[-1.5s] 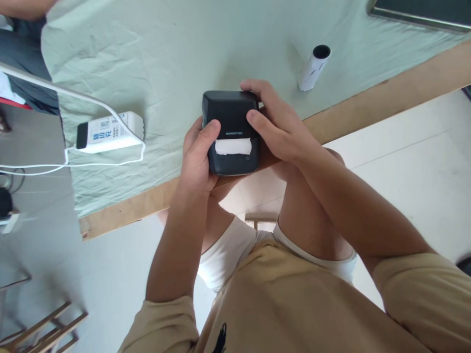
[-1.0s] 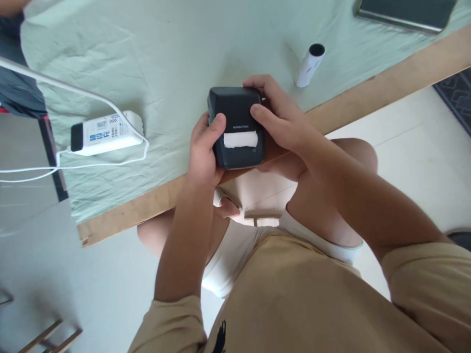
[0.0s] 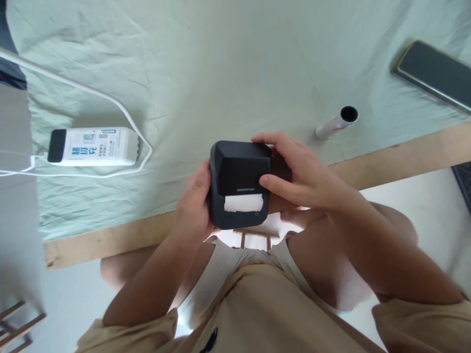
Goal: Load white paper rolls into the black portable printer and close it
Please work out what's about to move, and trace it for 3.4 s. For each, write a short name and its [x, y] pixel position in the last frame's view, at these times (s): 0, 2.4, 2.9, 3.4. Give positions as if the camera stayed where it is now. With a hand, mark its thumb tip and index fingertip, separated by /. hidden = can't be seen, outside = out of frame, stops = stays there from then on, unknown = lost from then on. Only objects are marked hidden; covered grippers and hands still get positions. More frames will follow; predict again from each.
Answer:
black portable printer: [240, 184] [243, 177] [244, 175] hidden
white paper roll with wide black core: [337, 122] [337, 122] [339, 115] [337, 110]
left hand: [209, 156]/[223, 166] [224, 166]/[234, 159] [221, 166]/[234, 167] unknown
right hand: [254, 179]/[245, 145] [309, 141]/[307, 108] [311, 128]/[324, 96] [321, 125]/[331, 89]

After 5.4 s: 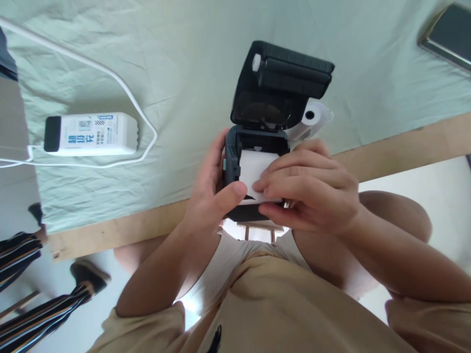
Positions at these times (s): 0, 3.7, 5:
white paper roll with wide black core: [258, 172] [357, 92] [363, 91]
white paper roll with narrow core: [305, 123] [305, 123] [309, 131]
right hand: [257, 199]/[268, 202] [336, 109]/[362, 67] [295, 148]/[294, 113]

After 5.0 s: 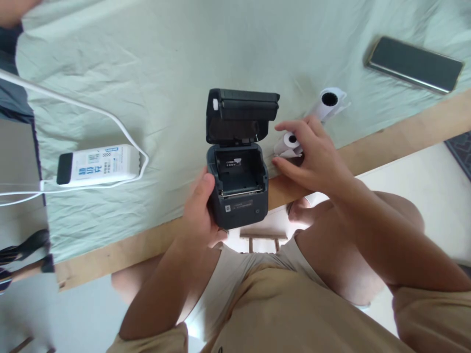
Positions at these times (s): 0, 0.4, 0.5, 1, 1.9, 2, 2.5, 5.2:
white paper roll with narrow core: [287, 144] [253, 161] [239, 164] [238, 176] hidden hidden hidden [275, 137]
left hand: [211, 166]/[230, 171] [231, 174]/[227, 170] [234, 175]/[226, 171] [235, 179]/[223, 159] [235, 181]/[226, 162] [234, 178]/[223, 159] [196, 154]/[227, 171] unknown
right hand: [279, 159]/[272, 130] [259, 169]/[250, 166] [255, 165]/[245, 167] [247, 188]/[248, 194] [251, 185]/[240, 144] [250, 184]/[241, 143] [258, 174]/[245, 144] [313, 115]/[319, 83]

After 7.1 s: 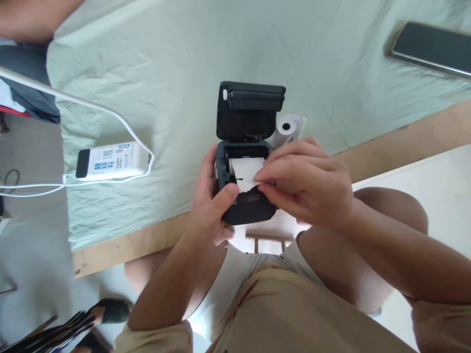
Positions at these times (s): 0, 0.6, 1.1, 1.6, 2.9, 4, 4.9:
black portable printer: [246, 169] [247, 171] [249, 171] [247, 171] [244, 179] [248, 172] [248, 173]
white paper roll with wide black core: [247, 172] [247, 174] [249, 180] [250, 181] hidden [250, 179] [354, 102]
left hand: [241, 176]/[226, 146] [234, 176]/[229, 147] [253, 199]/[222, 146] [247, 183]/[227, 149] [217, 151]/[231, 163] [222, 154]/[236, 170] [220, 155]/[234, 163]
right hand: [258, 178]/[255, 187] [252, 185]/[252, 190] [277, 167]/[275, 160] [259, 193]/[255, 206] [263, 174]/[256, 140] [261, 162]/[254, 155] [313, 113]/[330, 99]

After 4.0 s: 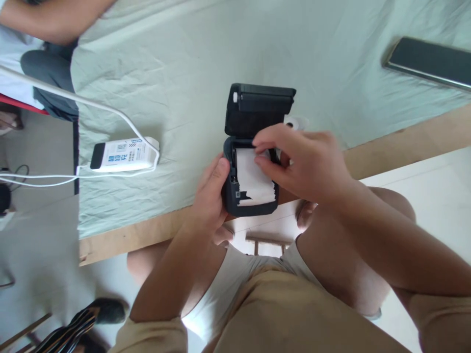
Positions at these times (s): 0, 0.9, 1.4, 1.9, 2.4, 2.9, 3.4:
white paper roll with wide black core: [254, 169] [351, 103] [333, 105] stops
white paper roll with narrow core: [290, 126] [290, 126] [290, 126] [293, 127] [251, 160] [260, 154] [248, 174]
left hand: [229, 146]/[241, 163] [227, 149]/[238, 159] [229, 146]/[239, 162] [229, 152]/[237, 156] [243, 153]/[238, 160] [241, 155]/[240, 156] [250, 169]/[233, 147]
right hand: [264, 156]/[258, 149] [314, 115]/[330, 102] [334, 111]/[360, 58] [281, 141]/[291, 111] [263, 161]/[257, 164] [268, 156]/[260, 160] [255, 182]/[257, 196]

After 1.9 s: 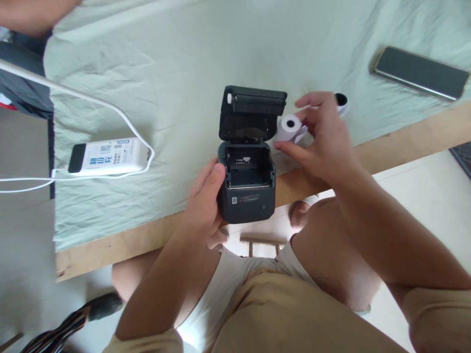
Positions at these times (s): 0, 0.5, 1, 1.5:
white paper roll with narrow core: [288, 130] [247, 164] [257, 157] [246, 178]
left hand: [225, 155]/[232, 159] [240, 157]/[234, 164] [237, 159]/[236, 159] [248, 174]/[228, 150]
right hand: [277, 144]/[287, 114] [260, 165]/[255, 168] [265, 160]/[258, 164] [252, 187]/[255, 201]

